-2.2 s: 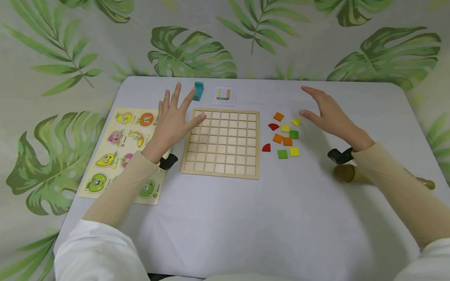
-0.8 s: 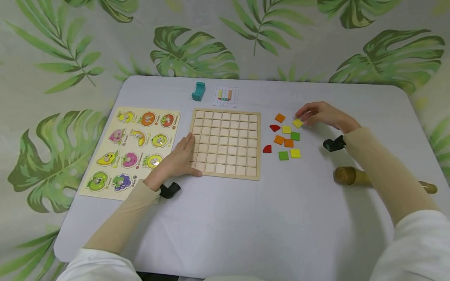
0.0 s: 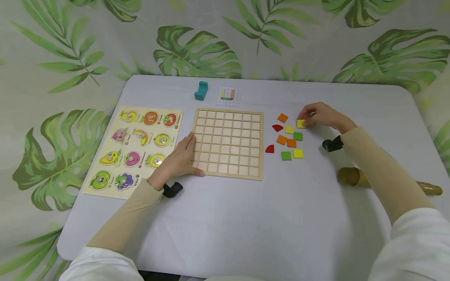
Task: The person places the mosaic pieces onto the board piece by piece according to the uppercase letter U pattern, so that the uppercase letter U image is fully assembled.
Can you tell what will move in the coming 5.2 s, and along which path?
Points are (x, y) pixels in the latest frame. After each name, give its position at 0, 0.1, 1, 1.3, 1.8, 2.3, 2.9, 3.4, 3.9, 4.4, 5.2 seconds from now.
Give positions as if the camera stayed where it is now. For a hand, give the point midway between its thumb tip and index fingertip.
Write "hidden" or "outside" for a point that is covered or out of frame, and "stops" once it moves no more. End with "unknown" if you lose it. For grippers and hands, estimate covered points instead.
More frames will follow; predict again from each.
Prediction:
yellow square tile: (301, 124) (300, 123) (228, 117) (213, 120) (209, 121) stops
yellow square tile: (290, 130) (290, 130) (290, 130) (290, 130) (290, 130) (290, 130) (290, 130) (290, 130) (290, 130) (289, 129) (261, 125)
right hand: (301, 121) (301, 119) (232, 114) (217, 117) (214, 119) (227, 115) (287, 112) (300, 116) (293, 126) (290, 129) (263, 122)

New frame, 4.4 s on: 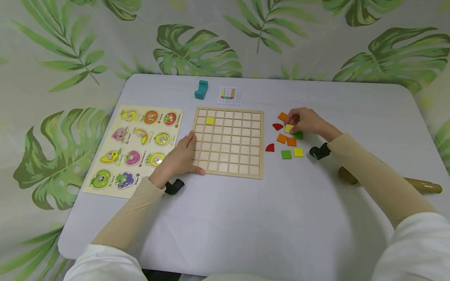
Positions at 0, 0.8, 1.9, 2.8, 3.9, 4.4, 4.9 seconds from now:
yellow square tile: (289, 128) (262, 124) (208, 129) stops
right hand: (290, 128) (263, 121) (213, 126) (267, 116) (301, 141) (300, 151) (299, 150)

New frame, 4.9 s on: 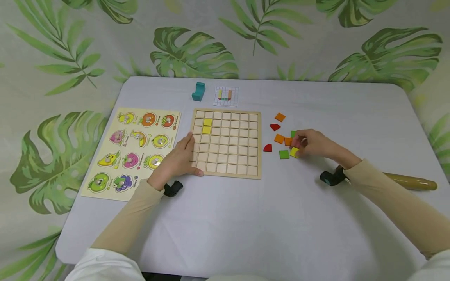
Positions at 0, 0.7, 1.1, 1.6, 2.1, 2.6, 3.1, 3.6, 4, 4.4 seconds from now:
yellow square tile: (294, 152) (258, 136) (228, 133) (206, 137) stops
right hand: (296, 150) (260, 133) (230, 131) (210, 135) (209, 136) (234, 124) (276, 114) (287, 117) (278, 125) (278, 126)

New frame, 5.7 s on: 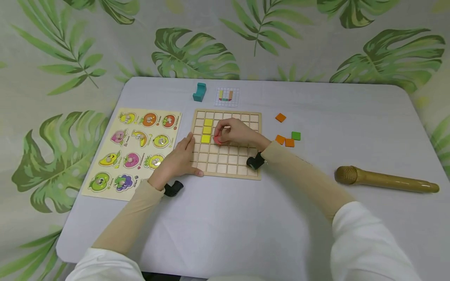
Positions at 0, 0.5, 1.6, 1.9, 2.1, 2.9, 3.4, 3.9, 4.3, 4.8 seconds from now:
red quarter-circle tile: (217, 140) (204, 145) stops
green square tile: (296, 136) (296, 136) (296, 136) (296, 136) (296, 136) (296, 136) (296, 136) (297, 136) (291, 132) (259, 136)
right hand: (220, 138) (208, 144) (221, 138) (247, 134) (266, 131) (306, 127) (300, 133) (299, 135) (294, 129) (262, 133)

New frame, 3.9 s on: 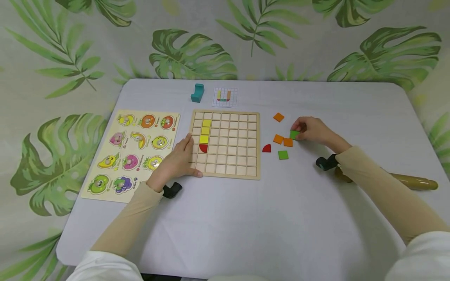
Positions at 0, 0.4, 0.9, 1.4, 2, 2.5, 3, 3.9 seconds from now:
green square tile: (295, 135) (289, 131) (257, 136) (219, 147) (212, 149) stops
right hand: (297, 134) (292, 128) (260, 133) (222, 144) (216, 146) (227, 142) (267, 141) (288, 152)

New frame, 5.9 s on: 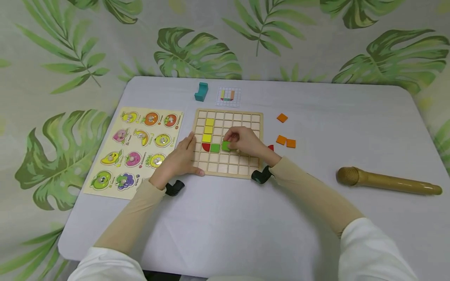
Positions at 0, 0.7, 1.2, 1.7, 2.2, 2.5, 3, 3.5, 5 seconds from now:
red quarter-circle tile: (271, 148) (271, 148) (271, 148) (271, 148) (271, 148) (269, 149) (272, 148) (261, 146) (233, 150)
right hand: (230, 144) (229, 147) (245, 139) (276, 135) (275, 144) (274, 147) (274, 148) (262, 144) (237, 148)

